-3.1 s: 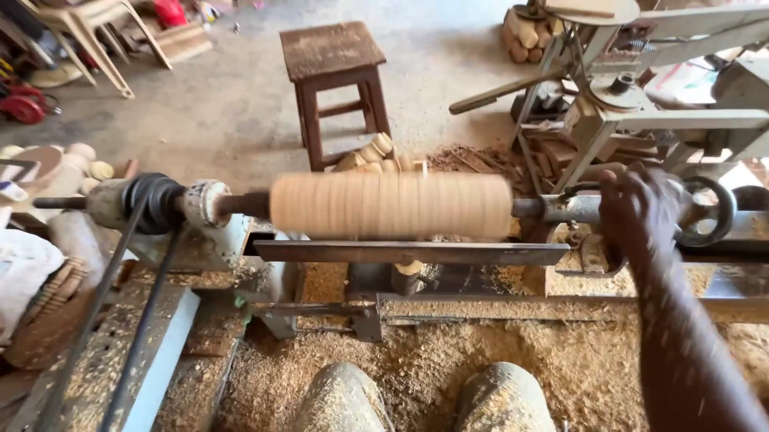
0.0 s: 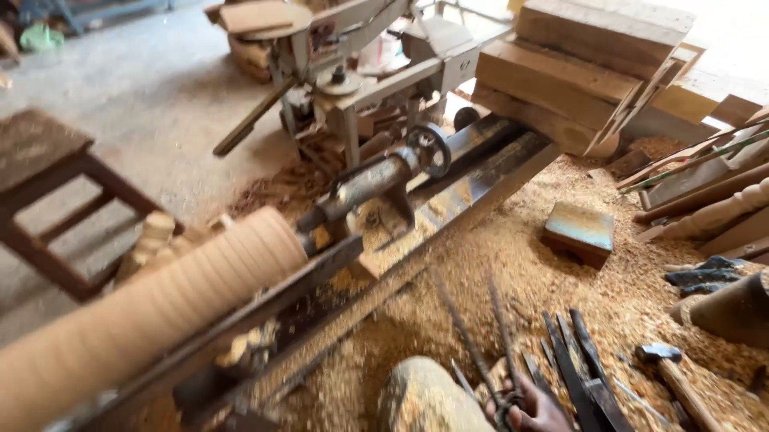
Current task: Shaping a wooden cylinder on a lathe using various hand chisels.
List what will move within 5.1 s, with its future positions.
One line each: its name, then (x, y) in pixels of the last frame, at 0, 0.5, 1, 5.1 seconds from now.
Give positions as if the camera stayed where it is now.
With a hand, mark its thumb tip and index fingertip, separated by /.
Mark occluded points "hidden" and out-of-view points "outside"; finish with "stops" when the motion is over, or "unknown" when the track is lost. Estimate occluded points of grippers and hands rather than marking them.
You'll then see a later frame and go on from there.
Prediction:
metal calipers: (495, 366) (356, 389) (336, 365) (433, 221)
narrow chisel with black handle: (601, 396) (601, 396) (601, 396) (344, 405)
right hand: (505, 390)/(502, 382) (374, 414)/(382, 354) (356, 390)/(370, 337) unknown

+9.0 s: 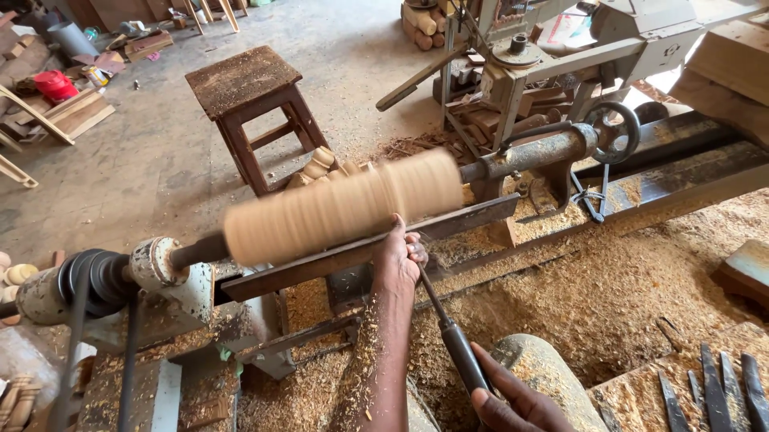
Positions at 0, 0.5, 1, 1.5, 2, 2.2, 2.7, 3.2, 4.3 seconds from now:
narrow chisel with black handle: (447, 324) (447, 324) (448, 325) (445, 332) (446, 331) (446, 332) (450, 322) (449, 324) (490, 345)
left hand: (393, 215)/(406, 231) (398, 212)/(407, 226) (399, 212)/(407, 220) (396, 212)/(407, 228) (401, 216)/(409, 225) (397, 216)/(405, 227) (398, 212)/(405, 222) (396, 213)/(402, 223) (420, 232)/(422, 237)
right hand: (478, 396)/(474, 352) (476, 398)/(477, 356) (475, 389)/(474, 347) (465, 394)/(470, 353) (468, 395)/(471, 352) (474, 396)/(472, 351) (483, 388)/(479, 351) (481, 393)/(477, 355) (535, 409)/(525, 373)

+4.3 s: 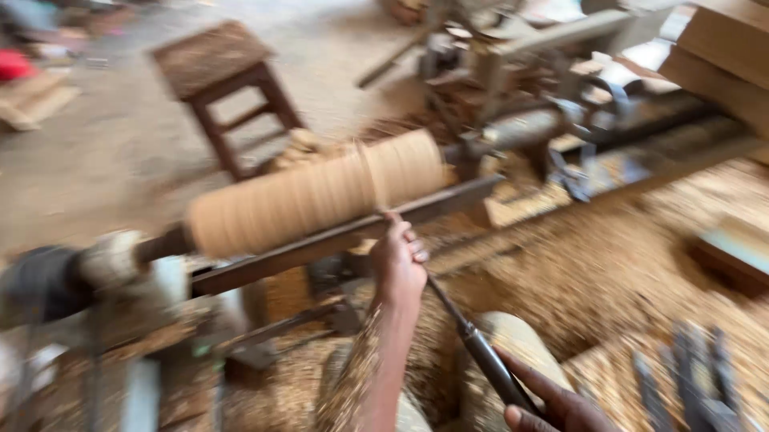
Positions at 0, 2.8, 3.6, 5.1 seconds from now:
wide flat steel chisel: (699, 372) hidden (442, 286) (438, 271)
left hand: (397, 217)/(399, 222) (596, 390)/(577, 370) (367, 226)/(392, 223) (361, 213)/(375, 217)
right hand: (510, 391)/(502, 356) (590, 297)/(600, 281) (472, 326)/(459, 295) (468, 314)/(454, 289)

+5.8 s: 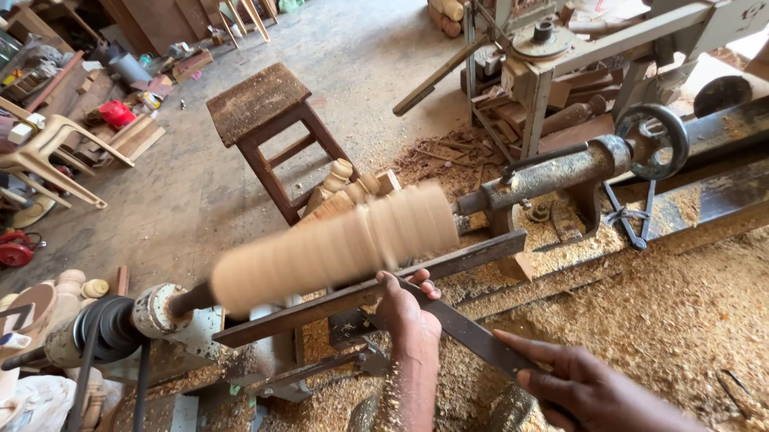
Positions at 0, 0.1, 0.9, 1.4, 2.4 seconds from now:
left hand: (377, 276)/(398, 272) (380, 272)/(399, 270) (388, 269)/(403, 271) (384, 272)/(405, 273) (389, 266)/(404, 267)
right hand: (515, 382)/(496, 350) (513, 388)/(494, 353) (500, 385)/(486, 350) (518, 370)/(496, 335) (497, 383)/(485, 347)

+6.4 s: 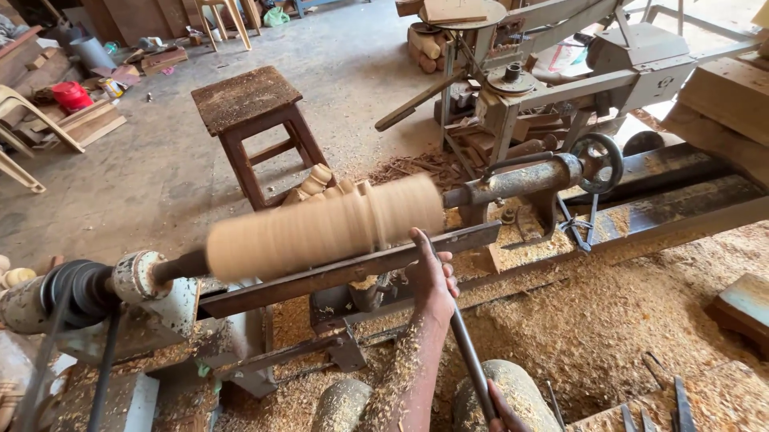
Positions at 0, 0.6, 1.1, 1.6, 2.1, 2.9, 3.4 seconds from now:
long round steel gouge: (465, 346) (488, 345) (453, 357) (432, 358) (447, 358) (495, 350) (463, 354)
left hand: (410, 230)/(445, 260) (413, 233)/(447, 260) (386, 245)/(420, 270) (368, 244)/(402, 271) (393, 239)/(420, 267) (427, 232)/(452, 257) (392, 242)/(419, 265)

